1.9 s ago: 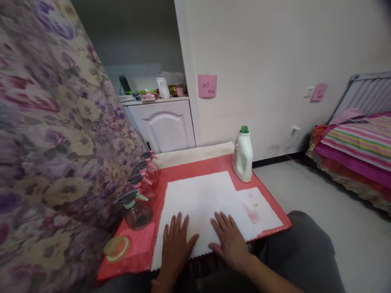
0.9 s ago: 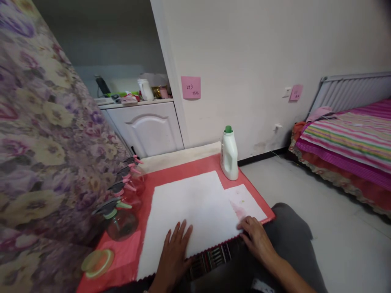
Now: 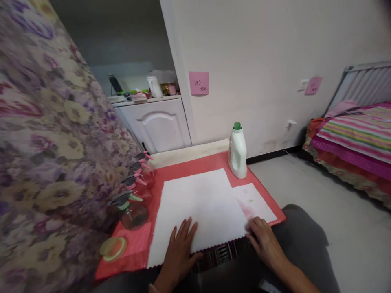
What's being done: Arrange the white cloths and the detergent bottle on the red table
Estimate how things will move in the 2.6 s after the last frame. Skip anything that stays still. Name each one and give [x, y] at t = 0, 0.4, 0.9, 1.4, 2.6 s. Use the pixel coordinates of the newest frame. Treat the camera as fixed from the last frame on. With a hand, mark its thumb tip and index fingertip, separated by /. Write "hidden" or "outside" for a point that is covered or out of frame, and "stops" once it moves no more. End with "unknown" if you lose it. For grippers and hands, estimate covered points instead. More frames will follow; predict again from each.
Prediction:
left hand: [197, 250]/[196, 224] [186, 240]/[182, 221] [181, 226]/[175, 212] [181, 218]/[174, 206] [179, 218]/[172, 205]
right hand: [251, 232]/[247, 233] [217, 235]/[213, 223] [215, 238]/[211, 223] [214, 237]/[210, 222] [205, 210]/[207, 195]

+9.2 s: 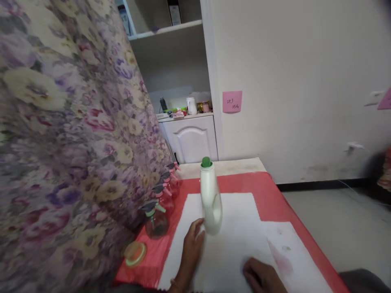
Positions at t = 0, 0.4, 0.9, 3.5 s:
left hand: [206, 233]/[205, 221] [199, 256]/[202, 247] [202, 275]/[206, 255] unknown

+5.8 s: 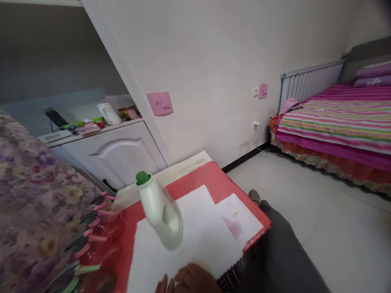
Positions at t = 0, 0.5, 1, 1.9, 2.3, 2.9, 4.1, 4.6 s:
large white cloth with zigzag edge: [185, 239] [185, 239] [185, 239] [178, 251] [176, 253] stops
right hand: outside/[177, 289] outside/[187, 292] [265, 223]/[263, 221] [262, 224]/[264, 227] [262, 223]/[265, 227] [262, 224]/[265, 229] [264, 225]/[266, 230] [267, 221]/[264, 221]

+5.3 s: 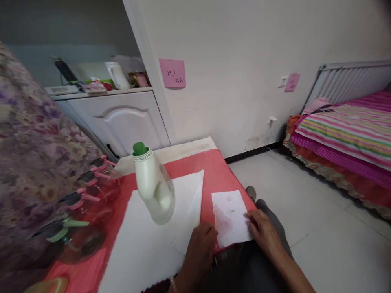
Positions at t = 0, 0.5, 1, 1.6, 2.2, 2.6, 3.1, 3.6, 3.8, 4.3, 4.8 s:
large white cloth with zigzag edge: [161, 230] [161, 230] [161, 230] [161, 230] [157, 231] [156, 232] [162, 230] [170, 228] stops
left hand: [211, 239]/[219, 238] [209, 199]/[213, 193] [213, 193]/[212, 195] [215, 192]/[212, 194] [185, 216]/[185, 213] [183, 225]/[184, 222] [206, 220]/[209, 215] [211, 239]/[215, 223] [213, 241]/[217, 224] [219, 248]/[222, 228] [172, 253]/[172, 237]
right hand: [251, 222]/[246, 218] [241, 192]/[239, 191] [240, 191]/[238, 192] [237, 189]/[235, 190] [258, 205]/[256, 201] [264, 221]/[261, 217] [237, 255]/[234, 256] [224, 278]/[219, 276] [223, 280]/[217, 277] [217, 281]/[219, 283] [190, 289]/[190, 288]

